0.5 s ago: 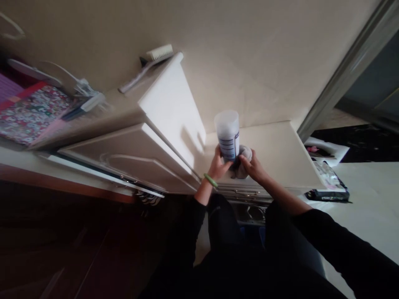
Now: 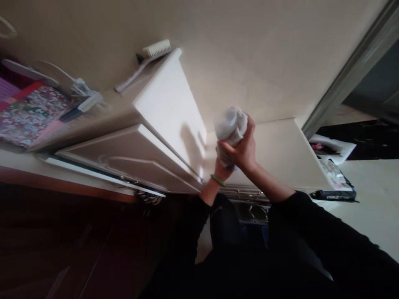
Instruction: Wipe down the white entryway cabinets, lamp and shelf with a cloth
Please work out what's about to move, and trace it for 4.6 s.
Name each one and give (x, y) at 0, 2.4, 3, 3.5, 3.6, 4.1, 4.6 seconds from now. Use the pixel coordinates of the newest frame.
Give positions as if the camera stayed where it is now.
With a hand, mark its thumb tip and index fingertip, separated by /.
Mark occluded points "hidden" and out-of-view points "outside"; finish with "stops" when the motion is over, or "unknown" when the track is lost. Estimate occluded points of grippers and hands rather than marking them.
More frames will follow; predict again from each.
blue spray can with clear cap: (227, 140) (211, 143) (186, 192) (184, 191) (185, 190) (182, 190) (179, 193)
gray cloth with blue trim: (236, 129) (252, 182) (227, 169) (227, 176) (226, 174) (229, 186) (219, 168)
left hand: (242, 158)/(227, 143) (229, 151)/(203, 134) (203, 198)/(191, 181) (205, 196)/(193, 180) (206, 195)/(194, 179) (202, 197)/(191, 179) (202, 196)/(190, 179)
right hand: (219, 141)/(242, 111) (239, 159)/(238, 165) (205, 174)/(204, 162) (210, 190)/(202, 179) (210, 184)/(203, 176) (214, 204)/(207, 202) (203, 175)/(202, 163)

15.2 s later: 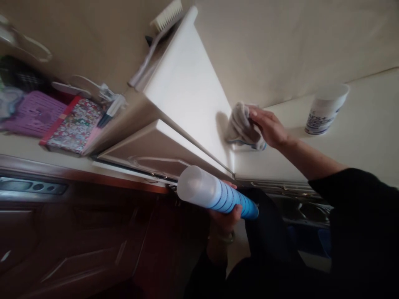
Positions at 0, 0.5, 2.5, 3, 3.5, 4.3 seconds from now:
blue spray can with clear cap: (222, 197) (204, 197) (200, 198) hidden hidden (193, 208)
gray cloth with blue trim: (243, 128) (225, 147) (214, 148) (202, 138) (185, 124) (261, 180)
left hand: (241, 202)/(225, 185) (222, 200)/(209, 184) (212, 194)/(200, 184) unknown
right hand: (250, 110)/(234, 115) (218, 149)/(215, 128) (205, 133)/(205, 108) unknown

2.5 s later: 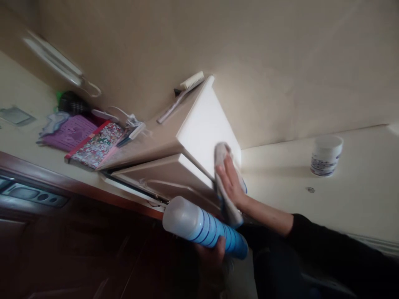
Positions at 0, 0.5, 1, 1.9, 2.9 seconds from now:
blue spray can with clear cap: (208, 230) hidden hidden (200, 242) (225, 230)
gray cloth with blue trim: (224, 179) (214, 168) (201, 156) (273, 218) (255, 163)

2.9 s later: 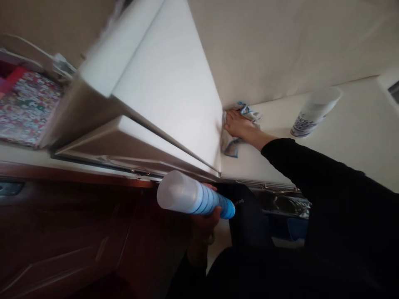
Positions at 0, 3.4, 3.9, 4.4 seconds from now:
blue spray can with clear cap: (202, 199) (225, 82) stops
gray cloth with blue trim: (236, 129) (269, 129) stops
left hand: (218, 202)/(208, 190) (242, 82)/(212, 75) (240, 78)/(213, 76) (241, 78)/(212, 78)
right hand: (225, 125)/(226, 116) (251, 131)/(252, 119) stops

